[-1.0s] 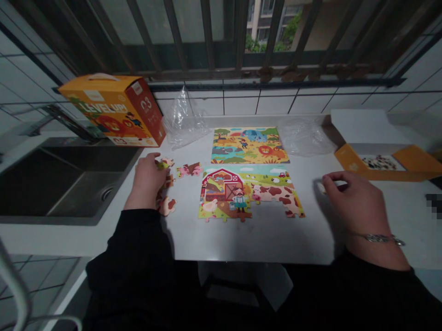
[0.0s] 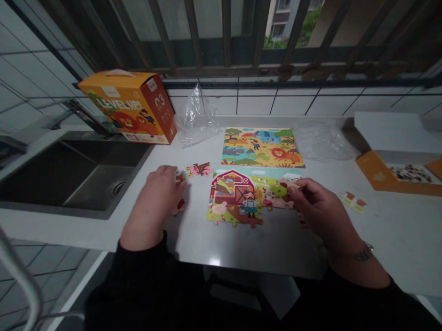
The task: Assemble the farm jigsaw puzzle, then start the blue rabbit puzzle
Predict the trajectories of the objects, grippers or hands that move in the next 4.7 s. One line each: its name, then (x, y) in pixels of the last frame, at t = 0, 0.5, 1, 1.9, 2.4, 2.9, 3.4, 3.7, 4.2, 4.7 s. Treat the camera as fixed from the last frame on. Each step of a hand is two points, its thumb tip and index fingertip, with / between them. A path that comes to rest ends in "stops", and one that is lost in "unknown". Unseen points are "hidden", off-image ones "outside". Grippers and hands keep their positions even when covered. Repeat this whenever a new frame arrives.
green puzzle piece with cow's muzzle: (280, 188) (299, 182) (311, 183) (313, 182) (278, 203) (244, 202) (244, 203) (244, 204) (248, 204) (259, 202)
puzzle piece with brown cow spots: (179, 206) (178, 205) (215, 208) (291, 214) (293, 222) (285, 216) (287, 216) (288, 217) (287, 216) hidden
left hand: (186, 181)/(183, 172) (179, 206)/(171, 204) unknown
right hand: (288, 189)/(288, 195) (301, 180)/(309, 189) (309, 184)/(307, 177) (314, 181)/(314, 178) (284, 201)/(284, 197) (292, 225)/(284, 209) (290, 227)/(284, 215) (290, 228)/(285, 218) (289, 225)/(284, 217) (263, 220)/(258, 207)

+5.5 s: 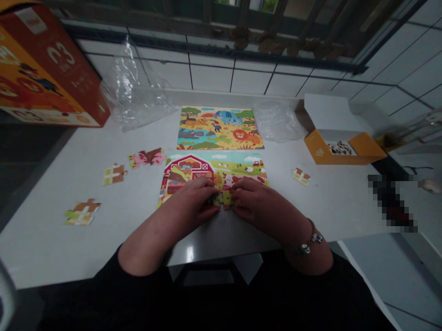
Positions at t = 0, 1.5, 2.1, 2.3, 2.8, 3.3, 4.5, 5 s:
brown and green fence puzzle piece: (301, 176) (288, 189) (263, 185) (261, 189) (246, 198) (251, 202) (240, 214) (240, 213)
left hand: (215, 207)/(219, 200) (219, 203)/(222, 204) (219, 204)/(221, 204) (219, 203)/(222, 203) (220, 203)/(222, 203) (218, 204)/(222, 202) (207, 201)/(220, 201) (211, 200)/(220, 202)
right hand: (236, 206)/(234, 210) (289, 184)/(288, 182) (267, 189)/(261, 177) (267, 187)/(262, 182) (252, 191)/(242, 182) (259, 208)/(250, 197) (250, 222)/(239, 213) (249, 222)/(235, 209)

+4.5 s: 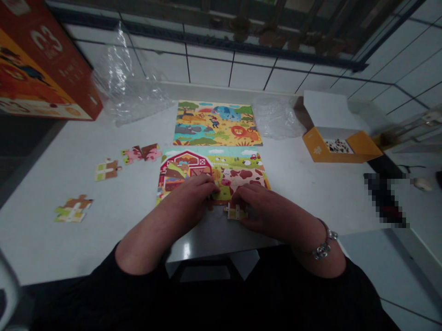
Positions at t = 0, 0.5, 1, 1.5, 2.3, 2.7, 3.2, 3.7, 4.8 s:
brown and green fence puzzle piece: (237, 211) (237, 210) (249, 207) (249, 212) (250, 211) (250, 211) (251, 211) (247, 212) (247, 213)
left hand: (204, 197)/(217, 198) (208, 197)/(217, 199) (210, 198)/(218, 198) (211, 198)/(218, 199) (234, 225)/(245, 213) (232, 216)/(245, 212) (233, 217)/(246, 213) (237, 218)/(246, 215) (119, 179)/(107, 176)
right hand: (247, 219)/(236, 210) (246, 219)/(232, 206) (257, 216)/(242, 195) (261, 219)/(247, 207) (259, 213)/(259, 208) (258, 213)/(257, 206) (258, 214)/(256, 207) (256, 207)/(253, 215) (250, 204)/(258, 210)

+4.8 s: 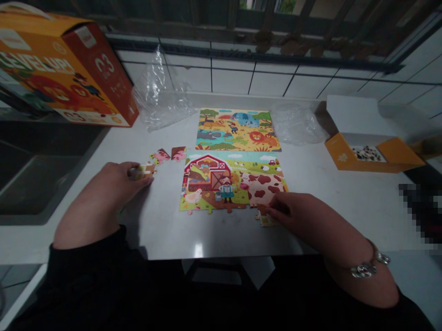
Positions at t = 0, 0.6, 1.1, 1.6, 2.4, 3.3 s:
fence corner puzzle piece: (145, 171) (152, 163) (171, 161) (181, 175) (273, 215) (290, 215)
left hand: (150, 177)/(140, 174) (150, 169)/(140, 173) (172, 165)/(165, 156) (182, 173)/(182, 177) (226, 202)/(226, 202) (226, 202)/(225, 205)
right hand: (269, 208)/(277, 215) (288, 190)/(292, 192) (273, 194)/(275, 198) (268, 195)/(267, 198) (269, 203)/(260, 196) (290, 209)/(297, 208)

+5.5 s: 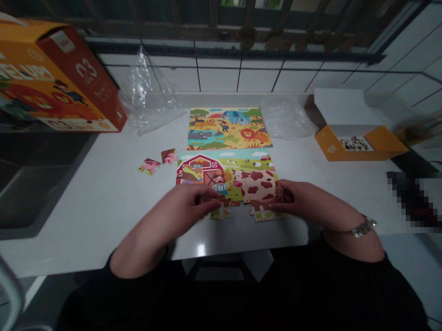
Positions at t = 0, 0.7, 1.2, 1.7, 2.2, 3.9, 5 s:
green puzzle piece with white fence end: (221, 209) (243, 212) (244, 212) (251, 212) (252, 213) (244, 214) (244, 214)
pink pig puzzle piece with green edge: (149, 166) (149, 166) (149, 166) (149, 166) (149, 166) (143, 176) (197, 205)
left hand: (223, 205)/(223, 208) (236, 205)/(232, 208) (232, 205)/(234, 206) (247, 223)/(252, 218) (246, 224)/(249, 221) (151, 179)/(146, 175) (198, 208)/(206, 200)

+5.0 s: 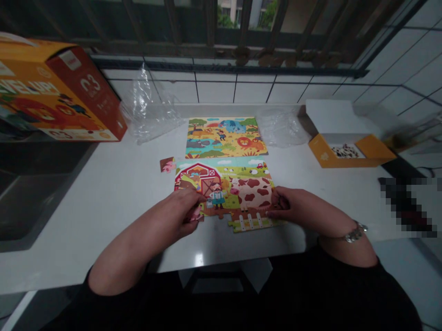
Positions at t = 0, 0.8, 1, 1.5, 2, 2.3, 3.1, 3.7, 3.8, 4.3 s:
pink pig puzzle piece with green edge: (195, 213) (194, 214) (194, 214) (193, 216) (198, 237) (201, 234) (200, 230) stops
left hand: (197, 217)/(205, 208) (188, 196)/(186, 180) (182, 191)/(188, 179) (181, 191)/(189, 182) (181, 192)/(188, 185) (182, 192)/(189, 185) (181, 191)/(187, 186) (186, 193)/(182, 186) (188, 193)/(182, 183) (204, 206)/(198, 200)
right hand: (269, 212)/(276, 208) (251, 193)/(249, 192) (236, 200)/(235, 200) (198, 227)/(195, 219) (204, 244)/(203, 240) (208, 240)/(203, 240) (204, 240)/(204, 236) (212, 223)/(209, 223) (219, 214)/(218, 215) (228, 207)/(225, 198)

